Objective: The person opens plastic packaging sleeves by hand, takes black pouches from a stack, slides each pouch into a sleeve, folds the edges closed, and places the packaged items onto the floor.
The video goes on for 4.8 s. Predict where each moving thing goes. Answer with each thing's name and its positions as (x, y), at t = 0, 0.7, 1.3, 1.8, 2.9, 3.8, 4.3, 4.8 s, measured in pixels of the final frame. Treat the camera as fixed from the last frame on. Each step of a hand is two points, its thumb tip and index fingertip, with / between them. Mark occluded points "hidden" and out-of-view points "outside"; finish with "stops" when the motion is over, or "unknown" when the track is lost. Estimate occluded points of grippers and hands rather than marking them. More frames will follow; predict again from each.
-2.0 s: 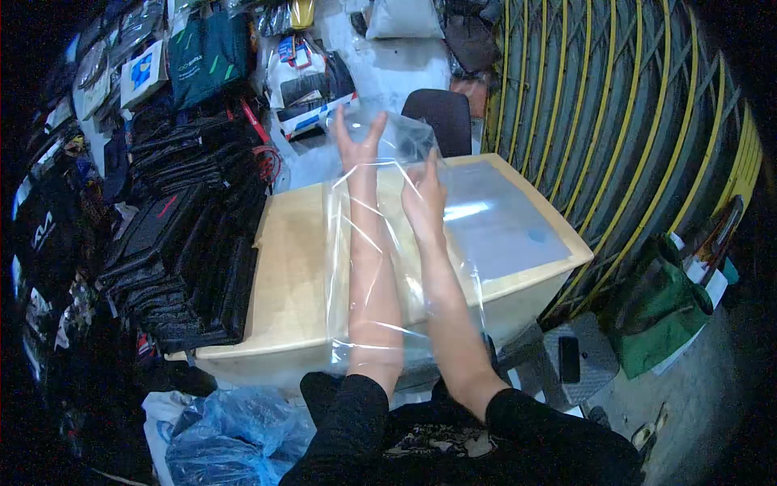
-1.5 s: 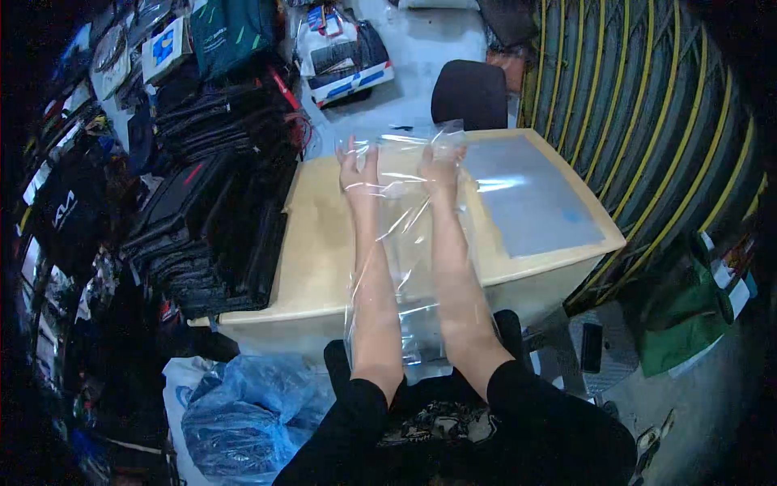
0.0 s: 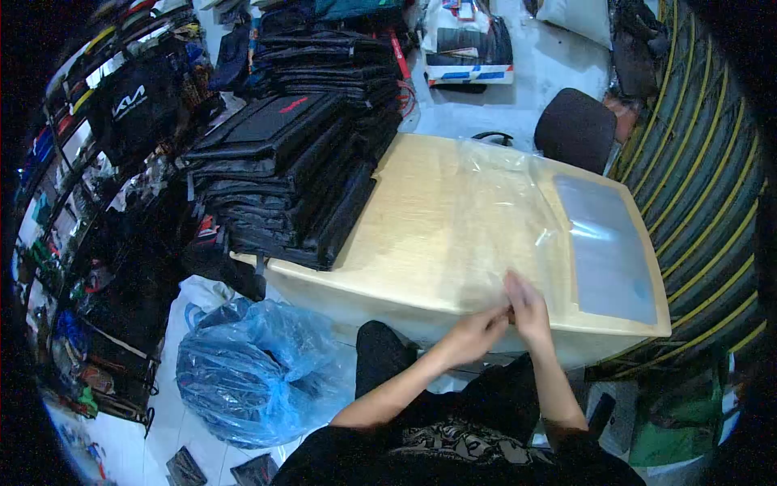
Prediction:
clear plastic sleeve: (504, 225) (417, 221) (417, 221) (417, 221) (417, 221) (506, 243) (515, 245) (523, 245)
black ViewSonic pouch: (261, 125) (253, 130) (252, 148) (272, 266) (471, 234) (650, 328) (606, 346) (521, 376)
left hand: (504, 322)/(507, 300) (310, 288)/(315, 264) (186, 172)/(207, 175) (228, 324)/(202, 289) (455, 224)/(452, 140) (459, 298)/(467, 292) (475, 283)/(475, 281) (499, 277)/(498, 273)
right hand: (511, 287)/(510, 275) (255, 173)/(258, 120) (251, 204)/(247, 189) (334, 283)/(339, 207) (462, 231)/(522, 144) (665, 340)/(677, 308) (620, 388)/(626, 335) (540, 394)/(529, 338)

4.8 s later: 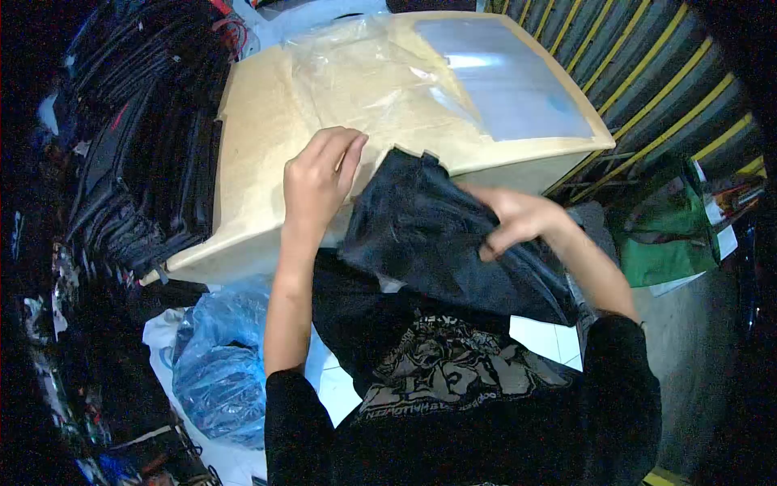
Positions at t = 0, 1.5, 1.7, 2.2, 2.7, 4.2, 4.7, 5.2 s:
clear plastic sleeve: (370, 91) (346, 99) (351, 95) (352, 92) (350, 109) (378, 147) (371, 156) (369, 160)
black ViewSonic pouch: (449, 243) (404, 163) (409, 160) (379, 102) (366, 107) (361, 109) (355, 117) (360, 134)
left hand: (360, 141)/(356, 137) (353, 164)/(350, 160) (366, 157)/(365, 147) (386, 151)/(391, 130) (442, 150)/(463, 119) (325, 77)/(306, 65) (349, 141)/(338, 115) (322, 237)/(289, 226)
right hand: (485, 255)/(439, 194) (508, 209)/(500, 192) (457, 211)/(463, 190) (415, 164)/(454, 124) (406, 144)/(408, 126) (369, 84)/(370, 57) (406, 139)/(398, 111) (466, 153)/(478, 128)

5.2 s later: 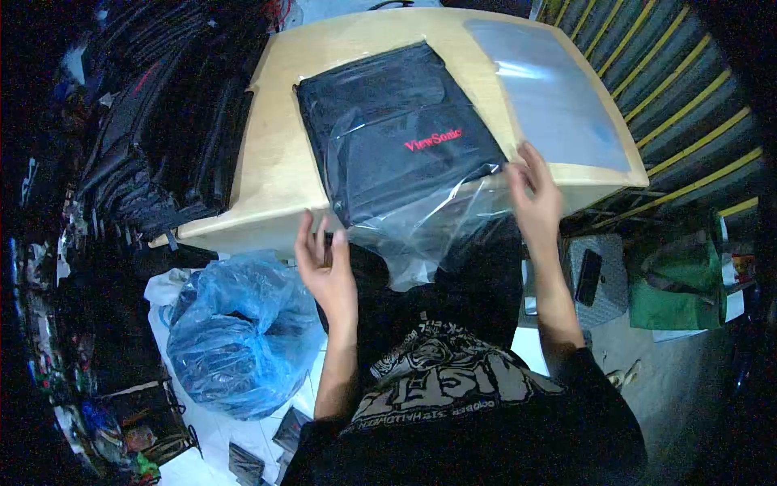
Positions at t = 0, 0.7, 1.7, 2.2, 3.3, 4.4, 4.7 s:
clear plastic sleeve: (403, 158) (403, 186) (394, 198) (395, 204) (407, 202) (418, 237) (417, 234)
black ViewSonic pouch: (398, 131) (394, 143) (387, 155) (388, 152) (402, 158) (416, 198) (416, 196)
left hand: (343, 233)/(309, 215) (355, 281)/(349, 255) (331, 316)/(319, 299) (289, 328)/(282, 311) (352, 265)/(355, 265) (347, 278)/(365, 280) (340, 274)/(360, 283)
right hand: (506, 170)/(522, 146) (506, 198)/(503, 201) (493, 209)/(488, 214) (490, 224)/(486, 228) (500, 231)/(496, 241) (523, 345)/(516, 340) (528, 352)/(515, 330)

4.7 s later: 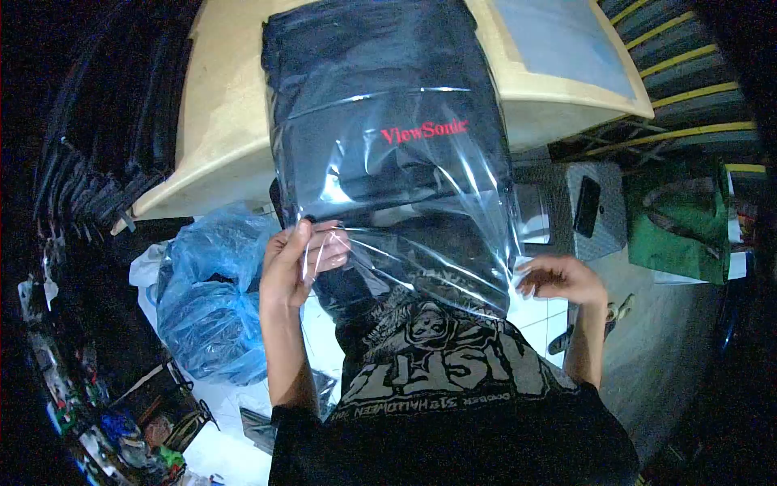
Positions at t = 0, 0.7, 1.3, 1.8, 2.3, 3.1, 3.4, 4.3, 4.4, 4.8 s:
clear plastic sleeve: (391, 158) (323, 394) (310, 354) (258, 475) (258, 448) hidden hidden hidden hidden hidden
black ViewSonic pouch: (386, 112) (320, 389) (311, 358) (258, 475) (258, 448) hidden hidden hidden hidden hidden
clear plastic sleeve: (561, 36) (561, 36) (561, 36) (561, 36) (561, 36) outside outside (557, 1) outside (569, 0)
left hand: (301, 219)/(329, 225) (264, 468)/(262, 462) (316, 403)/(314, 396) outside (305, 374)/(306, 378) (501, 131)/(503, 122) (527, 45)/(527, 48) (542, 29)/(527, 28) (534, 27)/(509, 13) outside/(577, 3)
right hand: (534, 296)/(517, 269) outside/(412, 481) (311, 297)/(312, 294) (300, 260)/(298, 264) (362, 231)/(356, 232) (556, 40)/(553, 40) (571, 22)/(563, 25) outside outside (578, 1)/outside

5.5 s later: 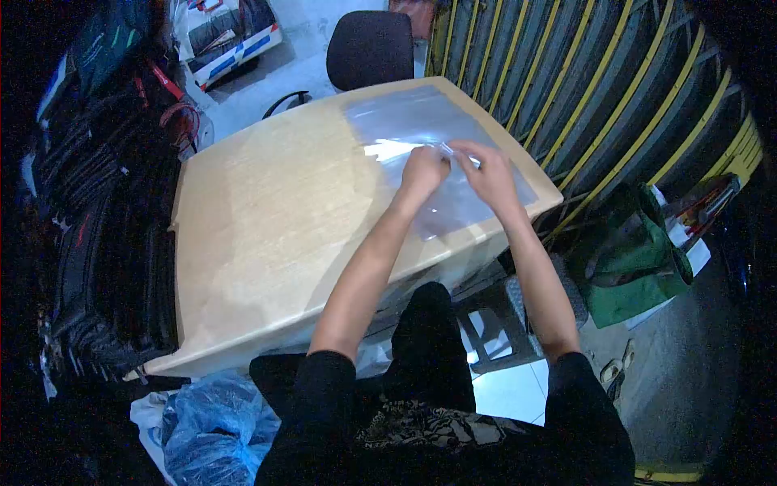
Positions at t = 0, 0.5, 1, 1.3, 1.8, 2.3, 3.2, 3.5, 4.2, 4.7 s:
clear plastic sleeve: (437, 158) (447, 182) (477, 180) (532, 187) (574, 189) (336, 153) (231, 236) (268, 251) (209, 262) (189, 288)
left hand: (444, 157)/(443, 159) (416, 84)/(411, 87) (410, 79)/(400, 74) (409, 129)/(400, 123) (456, 117)/(452, 103) (239, 39)/(266, 45) (168, 200)/(181, 187) (199, 231)/(186, 210) (231, 205)/(225, 204) (171, 157)/(159, 151)
right hand: (456, 156)/(452, 146) (535, 257)/(531, 245) (589, 247)/(588, 244) (654, 249)/(653, 240) (673, 217)/(676, 208) (221, 47)/(243, 42) (258, 194)/(250, 174) (305, 176)/(302, 164) (193, 337)/(184, 327) (295, 391)/(278, 382)

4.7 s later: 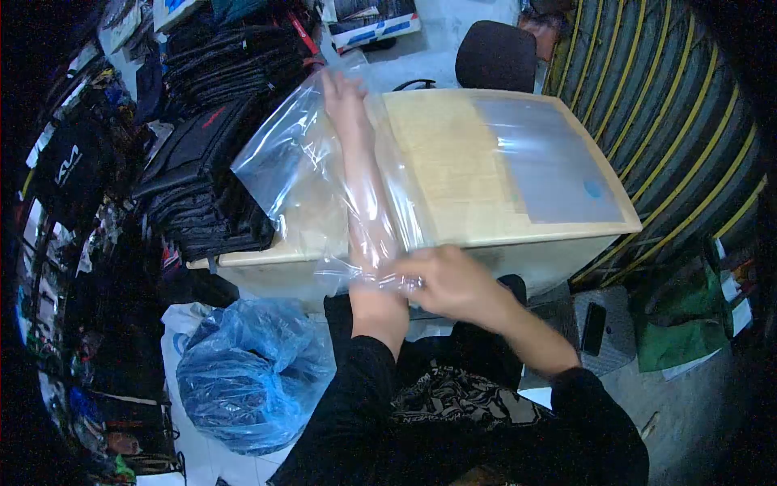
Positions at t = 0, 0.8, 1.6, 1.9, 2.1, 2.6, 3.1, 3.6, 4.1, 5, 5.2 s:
clear plastic sleeve: (334, 176) (438, 193) (462, 224) (437, 217) (421, 218) (407, 215) (412, 195) (414, 185) (413, 157) (346, 144) (346, 144)
left hand: (349, 77)/(331, 72) (481, 73)/(416, 64) (480, 109)/(425, 78) (402, 121)/(378, 108) (365, 129)/(349, 119) (368, 112)/(341, 104) (385, 97)/(353, 105) (382, 90)/(390, 95) (421, 165)/(416, 147) (245, 267)/(252, 259) (215, 266)/(218, 258)
right hand: (405, 285)/(392, 273) (471, 276)/(476, 249) (491, 167)/(491, 167) (505, 131)/(504, 126) (494, 121)/(487, 109) (428, 191)/(454, 166) (434, 229)/(482, 196) (415, 249)/(417, 218) (417, 214)/(414, 184) (202, 188)/(181, 152) (210, 182)/(195, 167)

